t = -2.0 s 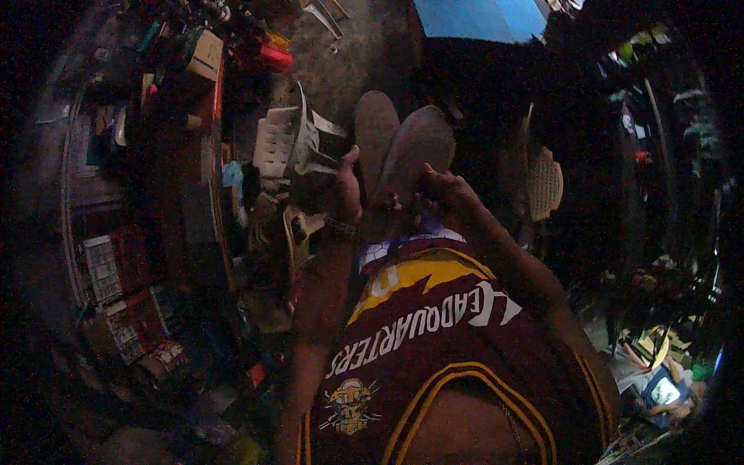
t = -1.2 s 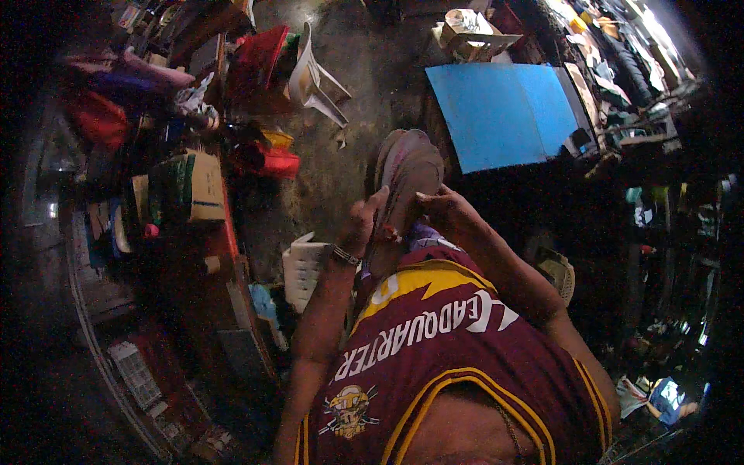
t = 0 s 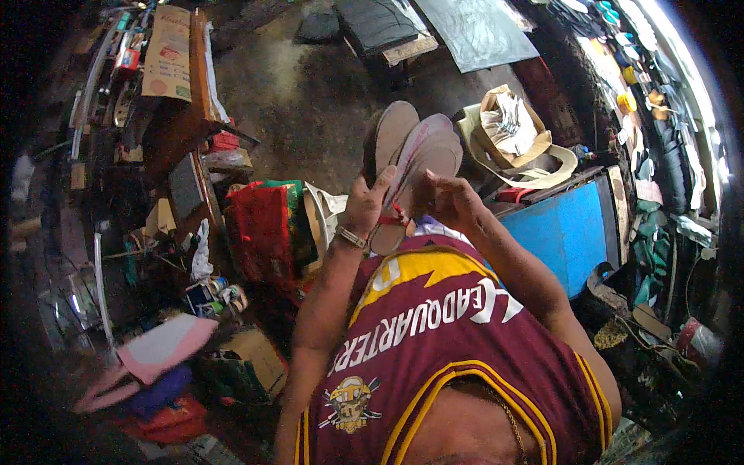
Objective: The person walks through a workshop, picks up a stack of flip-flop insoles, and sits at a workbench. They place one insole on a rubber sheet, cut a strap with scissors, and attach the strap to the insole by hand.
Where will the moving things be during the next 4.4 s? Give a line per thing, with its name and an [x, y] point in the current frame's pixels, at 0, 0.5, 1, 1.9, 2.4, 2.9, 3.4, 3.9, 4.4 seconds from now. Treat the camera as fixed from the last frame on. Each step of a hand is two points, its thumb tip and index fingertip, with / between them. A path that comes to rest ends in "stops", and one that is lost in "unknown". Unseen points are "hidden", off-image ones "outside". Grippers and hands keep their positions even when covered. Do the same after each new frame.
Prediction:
bundle of cardboard insoles with a red band: [407, 166] [369, 77] [302, 34] outside outside outside outside outside outside
left hand: [392, 174]/[379, 184] [337, 78]/[347, 87] [281, 38]/[290, 47] outside outside outside outside outside outside
right hand: [431, 172]/[419, 180] [383, 70]/[377, 77] [312, 24]/[306, 33] outside outside outside outside outside outside

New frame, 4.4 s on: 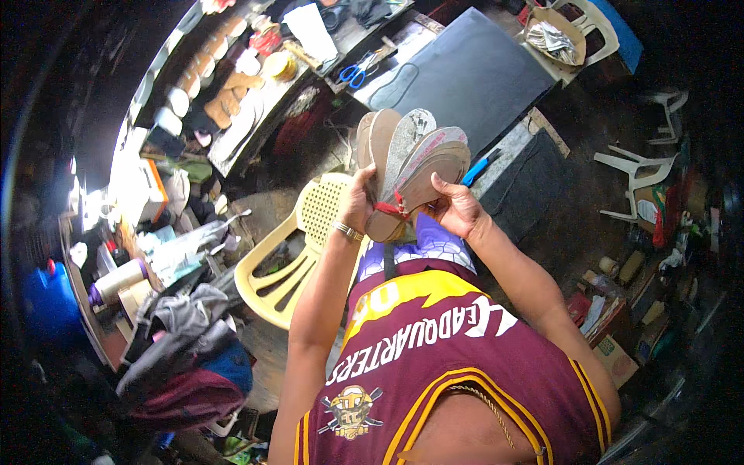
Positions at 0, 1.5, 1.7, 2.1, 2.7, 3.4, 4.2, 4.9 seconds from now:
bundle of cardboard insoles with a red band: [409, 166] [453, 103] [451, 105] [446, 108] [398, 110] [370, 114] [374, 127] [369, 131]
left hand: [370, 165]/[385, 162] [442, 105]/[448, 117] [442, 105]/[446, 119] [436, 107]/[442, 124] [389, 125]/[399, 128] [359, 127]/[369, 123] [358, 131]/[368, 135] [356, 141]/[362, 138]
right hand: [437, 173]/[424, 169] [469, 118]/[450, 114] [468, 118]/[449, 115] [452, 121]/[439, 121] [425, 119]/[429, 122] [407, 133]/[412, 133] [391, 138]/[392, 129] [382, 144]/[387, 133]

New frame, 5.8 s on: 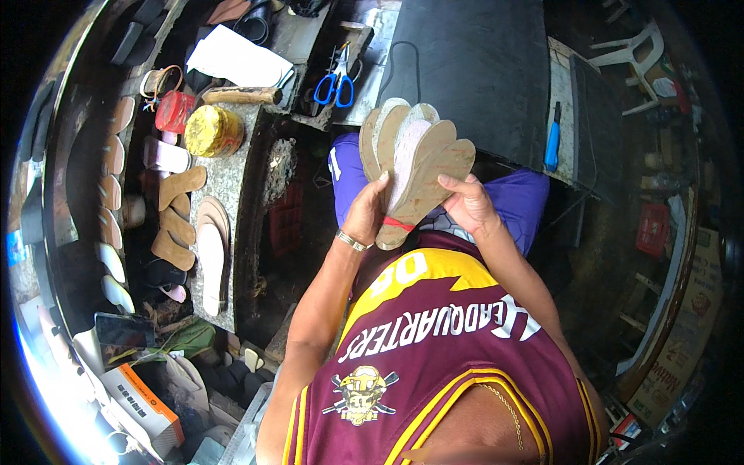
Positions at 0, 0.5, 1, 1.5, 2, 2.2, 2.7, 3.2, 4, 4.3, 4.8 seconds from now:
bundle of cardboard insoles with a red band: [413, 165] [416, 166] [414, 165] [420, 169] [431, 171] [430, 170] [435, 175] [433, 174] [437, 181] [437, 197] [435, 212]
single tan cardboard insole: hidden hidden hidden hidden [397, 156] [397, 155] [406, 150] [400, 154] [408, 153] [416, 164] [414, 180]
left hand: [388, 175]/[402, 172] [401, 180]/[404, 173] [387, 171]/[395, 159] [388, 168]/[403, 167] [405, 167]/[415, 163] [380, 155]/[405, 148] [399, 160]/[413, 158] [419, 169]/[417, 161] [408, 166]/[418, 159] [410, 181]/[421, 178] [417, 205]/[421, 198]
right hand: [445, 176]/[436, 155] [445, 177]/[435, 156] [450, 170]/[443, 152] [451, 174]/[441, 155] [462, 177]/[453, 158] [466, 174]/[457, 157] [468, 180]/[458, 161] [466, 180]/[458, 159] [465, 185]/[455, 163] [504, 165]/[474, 143] [451, 195]/[444, 155]

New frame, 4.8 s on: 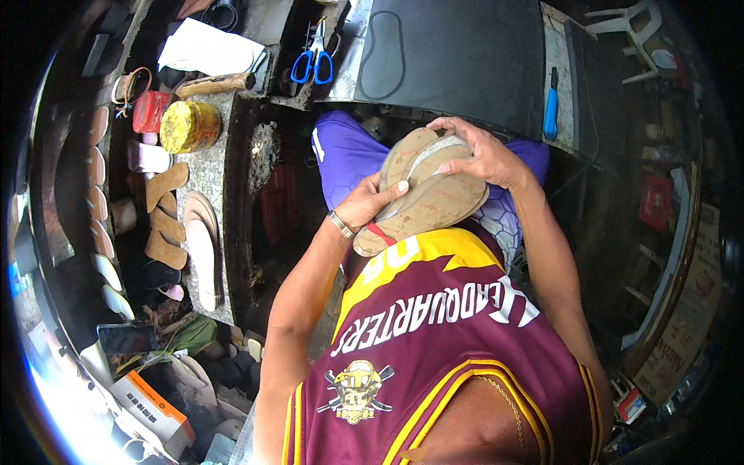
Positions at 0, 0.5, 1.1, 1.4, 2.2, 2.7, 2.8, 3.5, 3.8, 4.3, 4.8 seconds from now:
bundle of cardboard insoles with a red band: [425, 192] [422, 193] [409, 175] [367, 226] [379, 217] [390, 215] [390, 214] [393, 213] [381, 231] [372, 244] [384, 232]
single tan cardboard insole: [401, 159] [391, 167] [374, 145] [343, 199] [360, 190] [372, 188] [373, 186] [424, 129] [512, 154] hidden hidden
left hand: [406, 186]/[411, 176] [382, 178]/[399, 172] [362, 159]/[380, 144] [353, 219]/[369, 227] [363, 220]/[377, 223] [356, 207]/[371, 214] [355, 207]/[370, 209] [367, 213]/[374, 207] [350, 225]/[370, 223] [355, 233]/[378, 231] [360, 230]/[387, 231]
right hand: [441, 174]/[432, 130] [457, 165]/[458, 146] [453, 135]/[453, 121] [396, 176]/[394, 162] [376, 161]/[376, 161] [388, 171]/[386, 160] [389, 169]/[386, 159] [452, 91]/[450, 86] [495, 90]/[480, 72] [392, 182]/[380, 177] [393, 185]/[402, 198]

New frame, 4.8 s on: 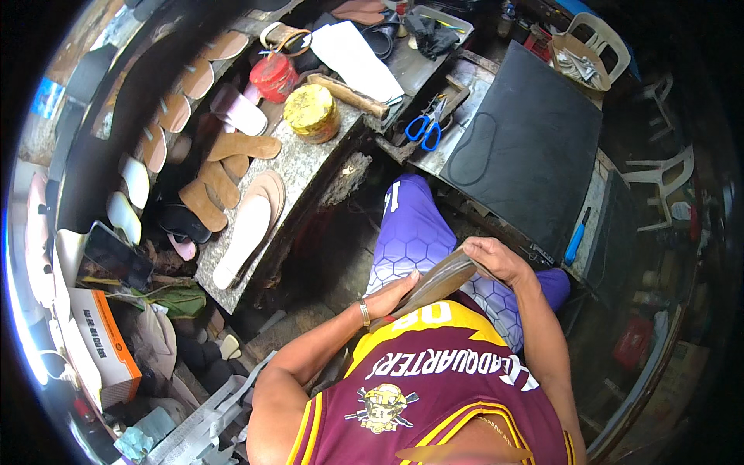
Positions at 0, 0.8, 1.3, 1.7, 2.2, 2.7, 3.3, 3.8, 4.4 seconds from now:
bundle of cardboard insoles with a red band: [439, 281] [428, 100] [376, 38] [395, 44] stops
single tan cardboard insole: hidden [509, 290] [521, 267] [518, 177] [506, 164] stops
left hand: [417, 273]/[429, 285] [444, 93]/[427, 86] [382, 34]/[348, 23] [445, 57]/[443, 27] [493, 196]/[489, 180] [491, 194]/[489, 180] [493, 196]/[491, 180] stops
right hand: [465, 247]/[463, 260] [526, 253]/[513, 252] [548, 235]/[543, 226] [541, 155]/[540, 144] [528, 140]/[525, 131] [521, 139]/[523, 128] stops

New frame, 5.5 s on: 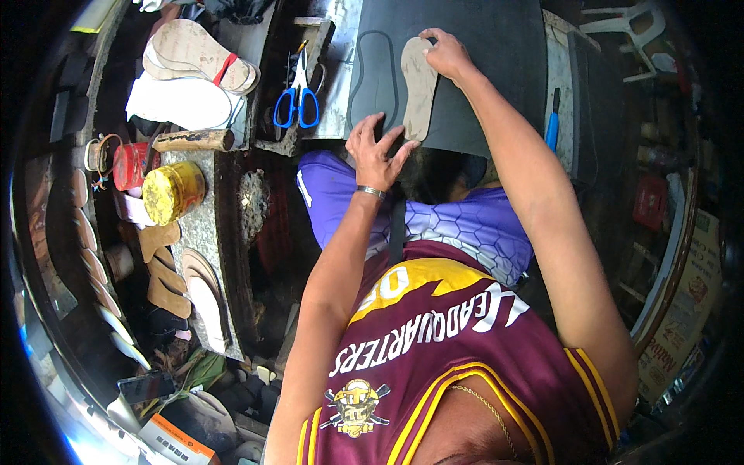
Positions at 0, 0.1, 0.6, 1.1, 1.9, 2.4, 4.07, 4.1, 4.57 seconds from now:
single tan cardboard insole: [420, 90] [419, 90] [420, 87] [419, 88] [419, 86] [421, 87] [439, 79] stops
left hand: [413, 145]/[400, 130] [411, 144]/[400, 129] [405, 140]/[402, 127] [407, 141]/[402, 127] [408, 140]/[403, 127] [408, 140]/[404, 127] [420, 129]/[415, 117] [419, 129]/[415, 117] [414, 125]/[412, 115]
right hand: [425, 50]/[422, 34] [426, 50]/[422, 33] [428, 52]/[421, 33] [428, 50]/[422, 34] [428, 50]/[425, 34] [428, 51]/[424, 32] [495, 88]/[504, 72] [522, 93]/[532, 80] [599, 154]/[606, 154]

